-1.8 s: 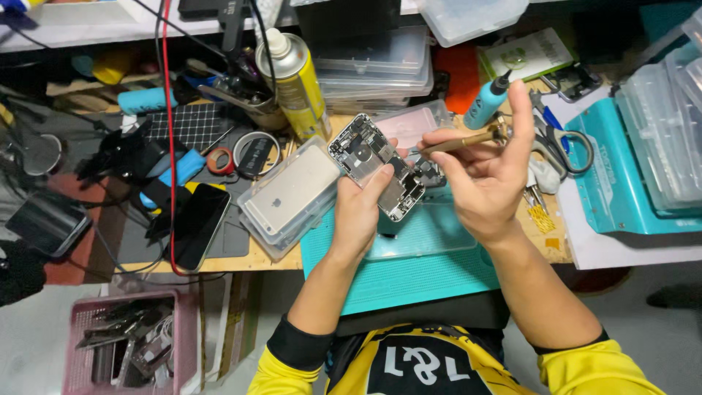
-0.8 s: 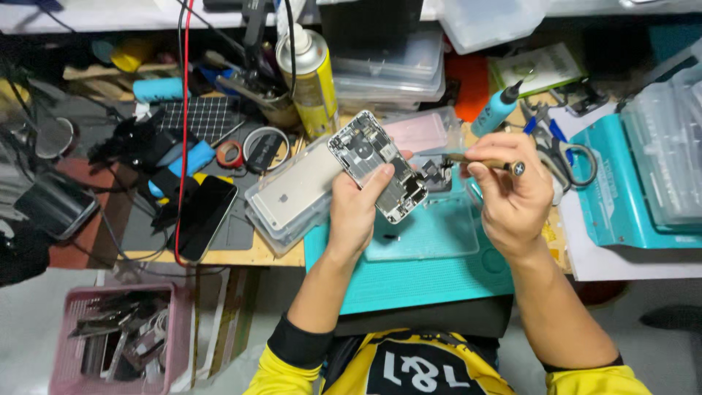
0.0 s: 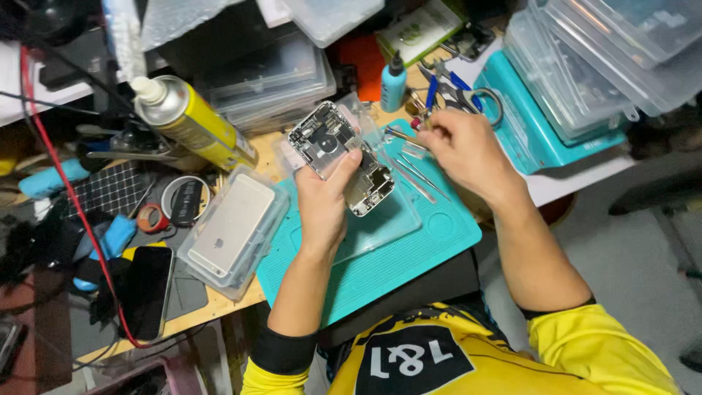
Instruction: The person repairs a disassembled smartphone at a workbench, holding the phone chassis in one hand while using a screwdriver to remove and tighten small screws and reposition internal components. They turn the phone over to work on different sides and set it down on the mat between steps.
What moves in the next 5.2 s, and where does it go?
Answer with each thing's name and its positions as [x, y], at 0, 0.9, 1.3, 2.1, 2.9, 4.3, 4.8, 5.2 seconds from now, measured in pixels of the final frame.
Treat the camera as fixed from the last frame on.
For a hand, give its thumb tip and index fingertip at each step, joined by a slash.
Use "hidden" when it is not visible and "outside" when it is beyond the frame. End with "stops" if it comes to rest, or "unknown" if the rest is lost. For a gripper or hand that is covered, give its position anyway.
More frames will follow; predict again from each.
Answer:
open smartphone chassis: [341, 158] [330, 166] [296, 187] [272, 197] [248, 200] [234, 217] [240, 214] [229, 223]
metal tweezers: [418, 172] [414, 152] [433, 143] [357, 180] [330, 188] [332, 205] [335, 203] [333, 247]
left hand: [354, 156]/[350, 138] [342, 153]/[336, 138] [309, 169]/[302, 149] [291, 180]/[288, 161] [268, 178]/[272, 161] [246, 205]/[249, 175] [251, 205]/[258, 182] [252, 222]/[247, 194]
right hand: [422, 137]/[434, 134] [422, 163]/[421, 145] [419, 147]/[412, 125] [340, 178]/[317, 147] [324, 184]/[295, 162] [306, 212]/[291, 181] [317, 213]/[298, 182] [302, 242]/[284, 221]

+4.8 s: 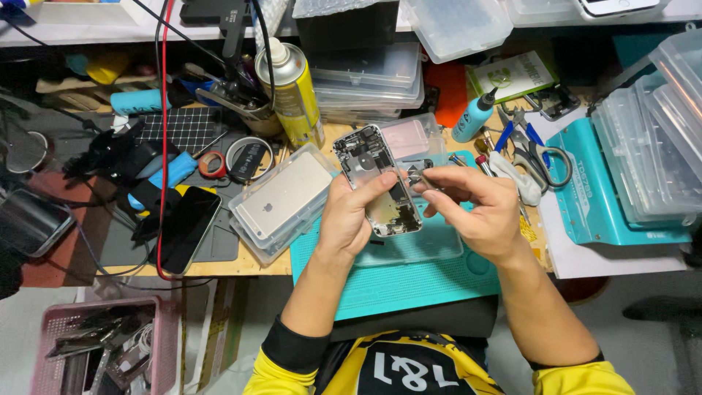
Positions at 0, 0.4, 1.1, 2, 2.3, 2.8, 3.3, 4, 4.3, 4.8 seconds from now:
open smartphone chassis: [377, 181] [373, 184] [368, 192] [367, 198] [367, 203] [369, 199] [372, 195] [369, 196] [362, 203] [368, 205]
metal tweezers: [444, 190] [447, 209] [445, 218] [445, 221] [442, 226] [467, 205] [433, 218] [412, 211] [407, 215] [412, 218]
left hand: [389, 177]/[392, 166] [389, 187]/[389, 171] [386, 195]/[388, 180] [383, 196]/[385, 178] [383, 201]/[383, 184] [378, 190]/[387, 175] [382, 186]/[390, 176] [378, 192]/[380, 178] [374, 194]/[383, 179] [381, 199]/[387, 184]
right hand: [429, 193]/[426, 172] [426, 204]/[427, 188] [424, 212]/[424, 192] [424, 213]/[419, 196] [423, 215]/[418, 199] [447, 199]/[442, 181] [428, 211]/[425, 204] [419, 212]/[414, 204] [418, 217]/[413, 211] [426, 221]/[419, 219]

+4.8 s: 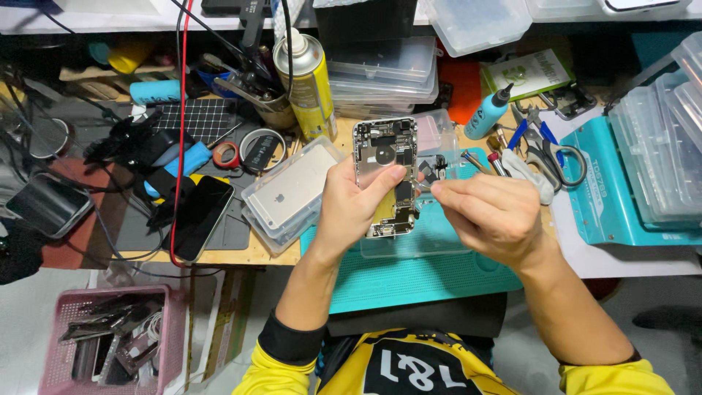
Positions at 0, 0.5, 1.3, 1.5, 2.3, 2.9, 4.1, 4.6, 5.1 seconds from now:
open smartphone chassis: [386, 178] [389, 178] [439, 184] [448, 196] [401, 266] [402, 249] [400, 232] [389, 225] [332, 183]
metal tweezers: [431, 190] [467, 196] [527, 175] [546, 192] [539, 245] [504, 219] [499, 202] [495, 188] [536, 173]
small metal SIM tray: hidden hidden [471, 181] [484, 200] [461, 242] [440, 230] [439, 206] [431, 192] [461, 181]
left hand: [399, 171]/[406, 157] [401, 168]/[408, 159] [451, 179]/[453, 162] [463, 192]/[464, 176] [417, 262]/[425, 242] [417, 241]/[423, 228] [413, 219]/[423, 205] [400, 210]/[410, 197] [337, 169]/[346, 153]
right hand: [445, 194]/[439, 189] [457, 190]/[462, 179] [477, 183]/[477, 184] [495, 194]/[493, 194] [474, 246]/[476, 240] [447, 231]/[448, 229] [450, 205]/[448, 196] [445, 191]/[441, 179] [470, 179]/[478, 167]

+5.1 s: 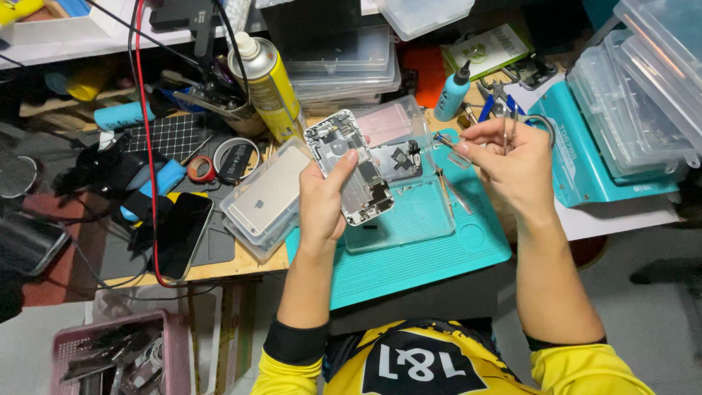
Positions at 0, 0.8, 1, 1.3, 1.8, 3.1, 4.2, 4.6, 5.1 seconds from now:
open smartphone chassis: [350, 167] [351, 157] [369, 147] [385, 146] [392, 148] [382, 154] [379, 144] [376, 141] [399, 162]
metal tweezers: [509, 134] [449, 153] [454, 141] [456, 132] [467, 153] [457, 158] [454, 165] [469, 153] [450, 147]
small metal SIM tray: [452, 149] [420, 187] [420, 187] hidden hidden hidden hidden hidden hidden
left hand: [353, 154]/[357, 141] [355, 151]/[358, 137] [374, 143]/[379, 127] [391, 142]/[397, 127] [397, 144]/[404, 126] [387, 151]/[393, 137] [392, 147]/[392, 137] [388, 146]/[388, 141] [406, 158]/[408, 154]
right hand: [459, 147]/[464, 136] [426, 159]/[423, 159] [439, 141]/[426, 134] [442, 139]/[438, 118] [449, 153]/[444, 129] [443, 158]/[442, 136] [441, 163]/[446, 149] [456, 151]/[460, 135] [441, 151]/[440, 133]

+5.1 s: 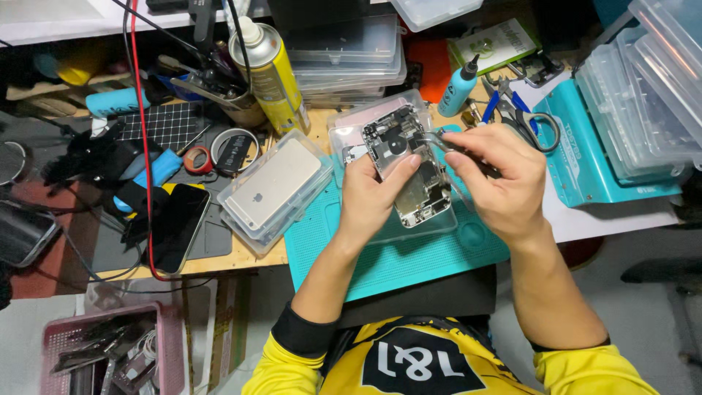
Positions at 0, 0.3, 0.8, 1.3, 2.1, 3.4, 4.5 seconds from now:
open smartphone chassis: [407, 166] [418, 172] [433, 172] [431, 182] [428, 192] [423, 192] [394, 179]
metal tweezers: [463, 153] [461, 155] [481, 156] [486, 166] [488, 169] [485, 161] hidden
left hand: [415, 161]/[416, 157] [428, 165]/[427, 160] [443, 164]/[437, 161] [441, 173]/[437, 163] [437, 184]/[423, 192] [436, 184]/[428, 187] [367, 143]/[383, 139]
right hand: [453, 155]/[453, 137] [444, 152]/[443, 136] [463, 152]/[463, 137] [467, 155]/[467, 142] [470, 164]/[467, 153] [463, 157]/[461, 145] [456, 179]/[456, 165]

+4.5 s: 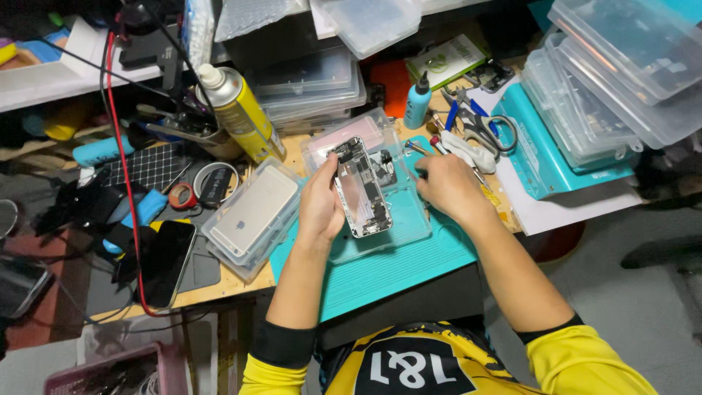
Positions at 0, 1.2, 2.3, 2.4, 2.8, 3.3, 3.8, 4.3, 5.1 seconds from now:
open smartphone chassis: [361, 188] [377, 139] [359, 158] [357, 157] [350, 158] [350, 168] [351, 152] [345, 138] [364, 134]
brass precision screwdriver: hidden [445, 92] [371, 139] [369, 145] [364, 151] [371, 162] [381, 162] [392, 156] [391, 144]
left hand: [330, 157]/[346, 152] [358, 113]/[370, 112] [342, 141]/[354, 132] [343, 140]/[354, 134] [340, 144]/[348, 139] [337, 153]/[346, 146] [343, 157]/[346, 142] [344, 150]/[340, 129] [363, 142]/[362, 127]
right hand: [419, 181]/[418, 168] [444, 88]/[462, 76] [379, 146]/[371, 133] [372, 150]/[364, 137] [362, 155]/[353, 143] [360, 162]/[353, 151] [376, 160]/[370, 151] [378, 154]/[371, 158] [396, 145]/[389, 144]

